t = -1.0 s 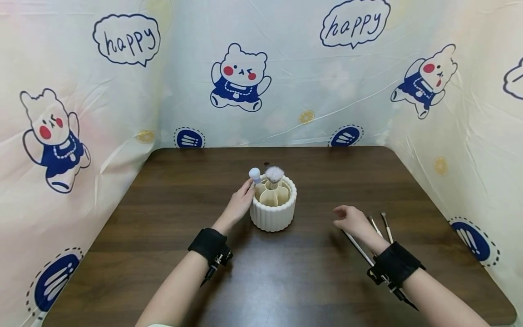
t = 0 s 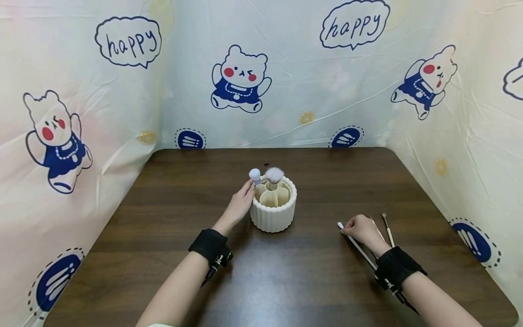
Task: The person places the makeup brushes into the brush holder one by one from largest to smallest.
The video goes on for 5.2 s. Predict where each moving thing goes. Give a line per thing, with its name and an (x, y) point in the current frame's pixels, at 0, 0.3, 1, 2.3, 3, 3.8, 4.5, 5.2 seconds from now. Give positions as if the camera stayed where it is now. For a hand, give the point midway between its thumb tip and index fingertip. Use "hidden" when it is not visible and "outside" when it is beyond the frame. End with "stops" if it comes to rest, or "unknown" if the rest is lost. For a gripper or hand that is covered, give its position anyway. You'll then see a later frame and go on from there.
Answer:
small lavender makeup brush: (358, 247) (358, 247) (357, 243) (343, 189) (325, 169) (296, 166) (290, 177) (289, 183)
right hand: (338, 234) (337, 233) (338, 230) (340, 171) (326, 155) (298, 153) (290, 165) (285, 175)

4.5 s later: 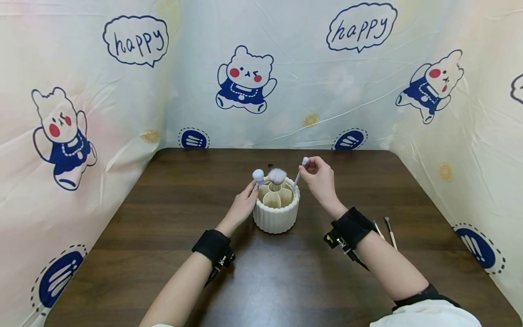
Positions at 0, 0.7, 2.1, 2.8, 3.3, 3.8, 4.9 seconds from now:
small lavender makeup brush: (297, 178) (295, 184) (279, 164) stops
right hand: (294, 166) (289, 177) (296, 191) (283, 211) (284, 207) stops

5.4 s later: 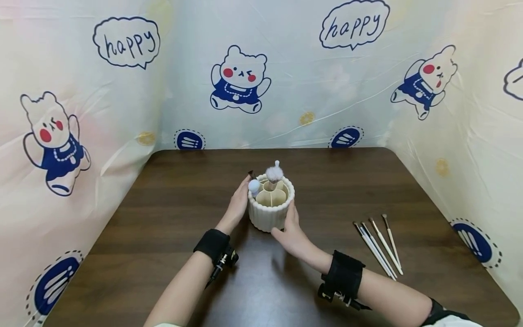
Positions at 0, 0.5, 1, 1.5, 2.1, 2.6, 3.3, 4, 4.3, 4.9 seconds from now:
slim beige-pink makeup brush: (392, 241) (392, 241) (392, 241) (392, 241) (392, 241) (392, 241) (392, 241) (389, 237) (390, 236) (391, 228)
right hand: (277, 213) (276, 212) (278, 210) (284, 207) (337, 198) (389, 208) (387, 220) (381, 226) (381, 224) (388, 216)

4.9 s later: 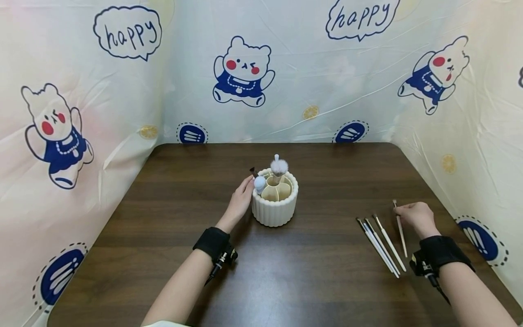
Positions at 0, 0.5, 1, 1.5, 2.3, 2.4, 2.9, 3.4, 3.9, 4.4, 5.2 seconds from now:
slim beige-pink makeup brush: (400, 229) (400, 209) (396, 191) (382, 175) (356, 161) (353, 160) (334, 155) (321, 152) (308, 151) (297, 155) (291, 171)
right hand: (392, 213) (396, 191) (393, 174) (380, 157) (356, 143) (353, 142) (335, 138) (319, 136) (304, 135) (295, 138) (286, 156)

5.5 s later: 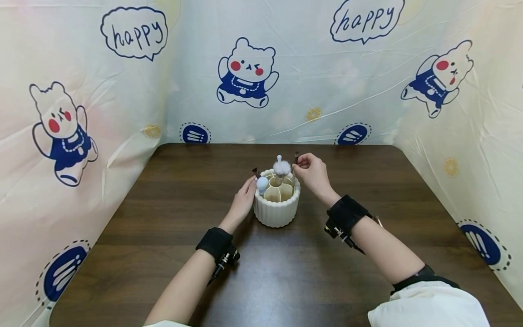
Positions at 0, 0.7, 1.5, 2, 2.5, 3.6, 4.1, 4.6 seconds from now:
right hand: (289, 165) (285, 175) (285, 175) (294, 172) (329, 172) (372, 200) (374, 217) (374, 223)

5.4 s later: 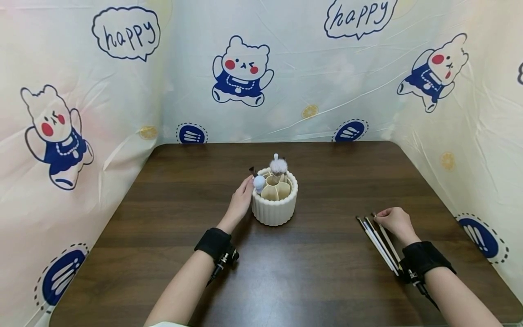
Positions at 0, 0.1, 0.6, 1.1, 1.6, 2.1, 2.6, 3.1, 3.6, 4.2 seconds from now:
ivory makeup brush with brown tip: (389, 240) (389, 240) (393, 227) (379, 191) (356, 171) (328, 162) (309, 156) (298, 157) (290, 175) (288, 179)
right hand: (371, 221) (371, 220) (377, 200) (377, 162) (358, 146) (327, 138) (310, 134) (297, 136) (286, 154) (283, 170)

